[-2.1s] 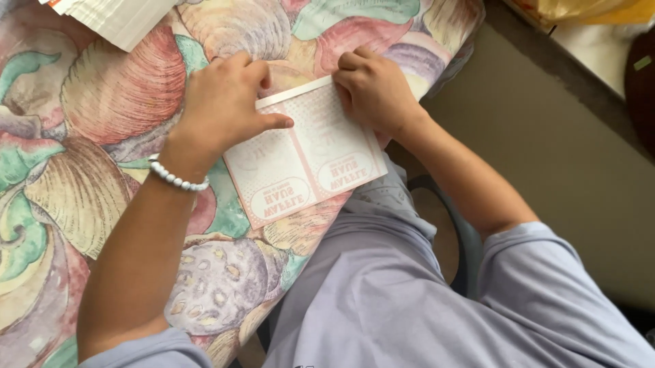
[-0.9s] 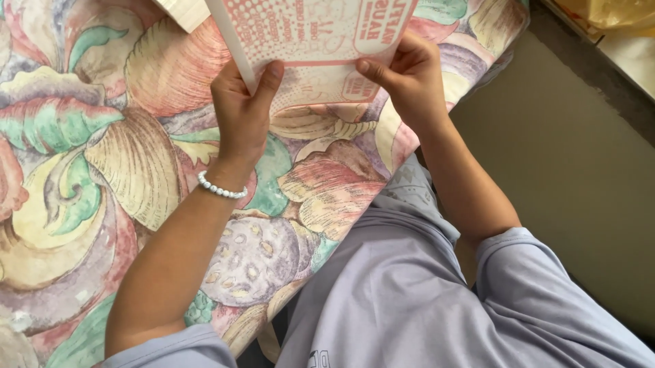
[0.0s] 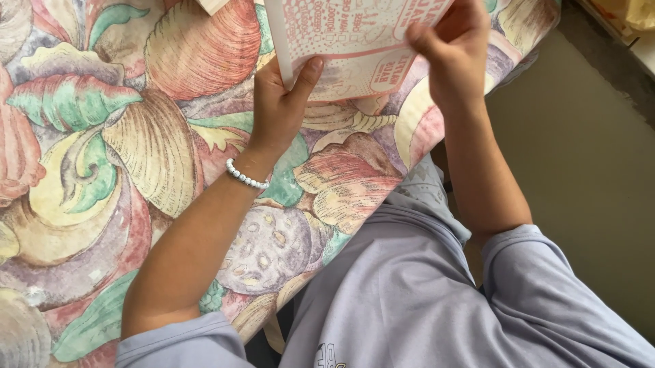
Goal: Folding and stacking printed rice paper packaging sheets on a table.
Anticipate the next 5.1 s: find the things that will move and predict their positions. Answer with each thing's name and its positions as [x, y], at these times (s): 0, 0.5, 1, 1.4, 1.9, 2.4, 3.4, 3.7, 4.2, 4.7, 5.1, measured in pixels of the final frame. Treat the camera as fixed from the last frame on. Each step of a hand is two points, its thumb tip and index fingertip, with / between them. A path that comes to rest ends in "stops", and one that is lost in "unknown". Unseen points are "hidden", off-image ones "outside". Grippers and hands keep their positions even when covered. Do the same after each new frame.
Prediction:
white and orange printed paper wrapper: [353, 43] [341, 49] [351, 143] [338, 149] [335, 143] [335, 144] [334, 146] [334, 145] [332, 143] [334, 147] [336, 150]
left hand: [318, 63]/[328, 58] [314, 62]/[324, 71] [325, 160]/[332, 152] [273, 143]/[255, 115] [280, 135]/[263, 99] [282, 134]/[261, 94] [280, 131]/[263, 90] [280, 136]/[267, 99] [279, 134]/[265, 94] [282, 133]/[264, 96] [270, 119]/[257, 70]

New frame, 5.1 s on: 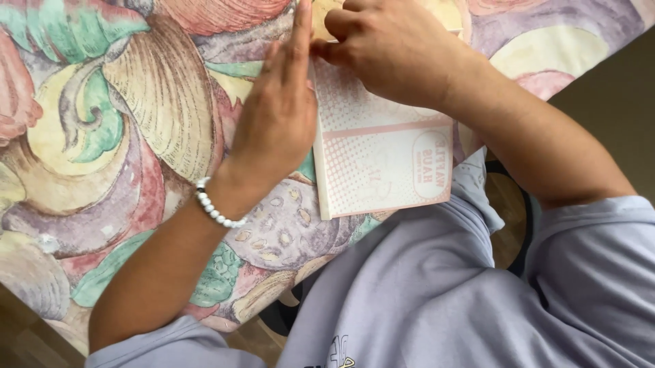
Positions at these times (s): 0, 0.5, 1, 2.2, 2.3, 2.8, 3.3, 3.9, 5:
left hand: [306, 79]/[300, 11] [320, 80]/[329, 20] [326, 78]/[341, 26] [333, 83]/[358, 40] [333, 85]/[358, 41] [343, 76]/[350, 36] [342, 77]/[342, 44] [337, 76]/[340, 40] [341, 79]/[338, 45]
right hand: [344, 55]/[324, 54] [458, 14]/[422, 27] [437, 49]/[406, 37] [427, 41]/[436, 49] [447, 44]/[443, 50] [373, 54]/[371, 47] [445, 49]/[436, 68] [447, 50]/[444, 43] [371, 68]/[366, 68]

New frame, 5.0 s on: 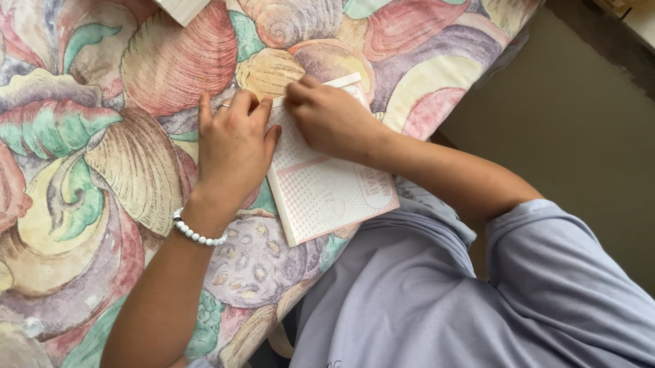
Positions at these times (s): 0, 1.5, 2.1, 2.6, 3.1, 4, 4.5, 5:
white and orange printed paper wrapper: [327, 160] [331, 55] [341, 69] [340, 80] [339, 58] [303, 54] [309, 82] [312, 96]
left hand: [279, 124]/[271, 100] [258, 64]/[265, 43] [270, 67]/[273, 58] [264, 62]/[264, 57] [249, 52]/[259, 59] [268, 59]/[263, 51] [269, 59]/[241, 30] [272, 62]/[259, 48]
right hand: [304, 113]/[302, 114] [370, 40]/[377, 37] [377, 63]/[383, 47] [378, 51]/[378, 50] [378, 44]/[388, 18] unknown

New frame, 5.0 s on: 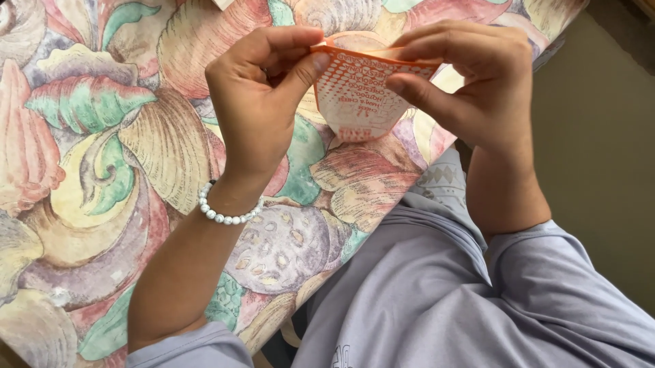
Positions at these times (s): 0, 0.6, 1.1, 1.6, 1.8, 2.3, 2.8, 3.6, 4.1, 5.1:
white and orange printed paper wrapper: [365, 90] [369, 97] [365, 109] [370, 106] [372, 110] [377, 116] [368, 99] [394, 72] [392, 80] [391, 85]
left hand: [330, 53]/[320, 38] [351, 72]/[340, 52] [349, 72]/[337, 58] [352, 79]/[336, 70] [349, 78]/[332, 62] [350, 79]/[330, 68] [314, 54]/[310, 57] [348, 92]/[350, 74] [353, 120]/[357, 82] [357, 129]/[356, 78]
right hand: [382, 79]/[393, 60] [405, 96]/[414, 73] [397, 78]/[419, 72] [408, 75]/[428, 30] [406, 77]/[428, 28] [441, 58]/outside [331, 107]/[358, 47] [377, 114]/[375, 108] [377, 126]/[370, 123] [423, 106]/[413, 107]

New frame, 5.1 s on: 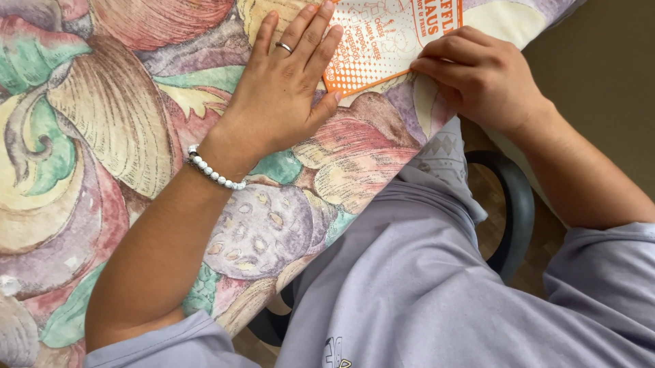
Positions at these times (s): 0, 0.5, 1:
right hand: [425, 65]/[413, 65] [438, 55]/[424, 58] [451, 50]/[436, 54]

